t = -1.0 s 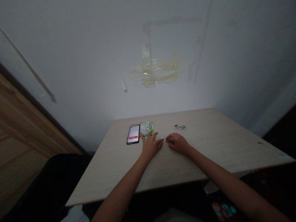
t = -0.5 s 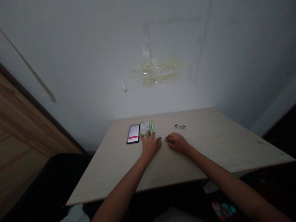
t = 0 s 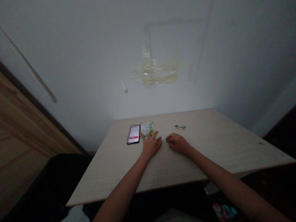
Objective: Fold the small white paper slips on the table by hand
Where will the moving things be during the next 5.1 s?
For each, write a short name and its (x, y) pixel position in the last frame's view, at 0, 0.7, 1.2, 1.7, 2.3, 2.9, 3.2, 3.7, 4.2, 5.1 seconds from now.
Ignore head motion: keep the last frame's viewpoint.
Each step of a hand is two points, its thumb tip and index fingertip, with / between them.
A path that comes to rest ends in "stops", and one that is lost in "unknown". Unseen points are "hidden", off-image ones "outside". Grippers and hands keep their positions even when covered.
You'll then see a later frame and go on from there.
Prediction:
right hand: (170, 143)/(167, 143) (170, 143)/(166, 142) (171, 139)/(167, 139) (170, 139)/(166, 137) (168, 138)/(165, 134) (169, 138)/(167, 137) (169, 139)/(167, 136) (167, 140)/(167, 137) (168, 140)/(166, 137) (168, 138)/(169, 139)

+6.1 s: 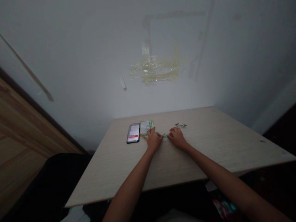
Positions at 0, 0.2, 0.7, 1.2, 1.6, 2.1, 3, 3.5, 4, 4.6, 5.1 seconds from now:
left hand: (163, 136)/(161, 137) (163, 135)/(161, 137) (163, 135)/(161, 137) (163, 136)/(160, 137) (163, 137)/(162, 136) (161, 137)/(162, 137) (162, 140)/(164, 136) (161, 141)/(164, 135) (162, 141)/(164, 136) (163, 141)/(165, 137) (164, 142)/(166, 138)

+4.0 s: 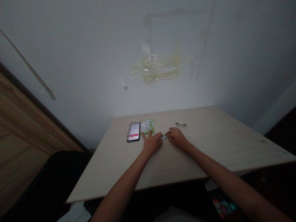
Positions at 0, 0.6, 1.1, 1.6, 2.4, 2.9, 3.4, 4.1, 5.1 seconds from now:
left hand: (162, 140)/(164, 135) (163, 140)/(165, 136) (164, 141)/(166, 137) (164, 143)/(166, 138) (164, 144)/(167, 140) (162, 139)/(163, 135) (163, 139)/(164, 135) (163, 141)/(164, 135) (164, 140)/(163, 132)

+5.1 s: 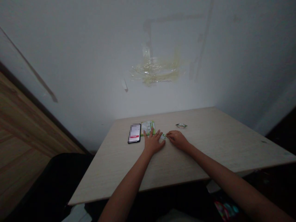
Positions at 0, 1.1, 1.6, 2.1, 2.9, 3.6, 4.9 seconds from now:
left hand: (165, 141)/(164, 133) (165, 142)/(165, 137) (165, 142)/(166, 137) (165, 145)/(167, 141) (162, 138)/(161, 137) (162, 139)/(162, 139) (161, 136)/(162, 132)

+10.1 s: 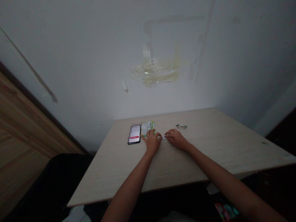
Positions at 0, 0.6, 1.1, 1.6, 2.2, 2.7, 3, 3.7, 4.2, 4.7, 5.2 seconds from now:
left hand: (161, 137)/(161, 136) (163, 142)/(165, 140) (164, 144)/(166, 141) (164, 145)/(166, 141) (164, 146)/(167, 142) (164, 145)/(166, 142) (164, 144)/(165, 141) (163, 143)/(165, 141) (162, 142)/(164, 140) (161, 142)/(161, 138) (160, 141)/(159, 137)

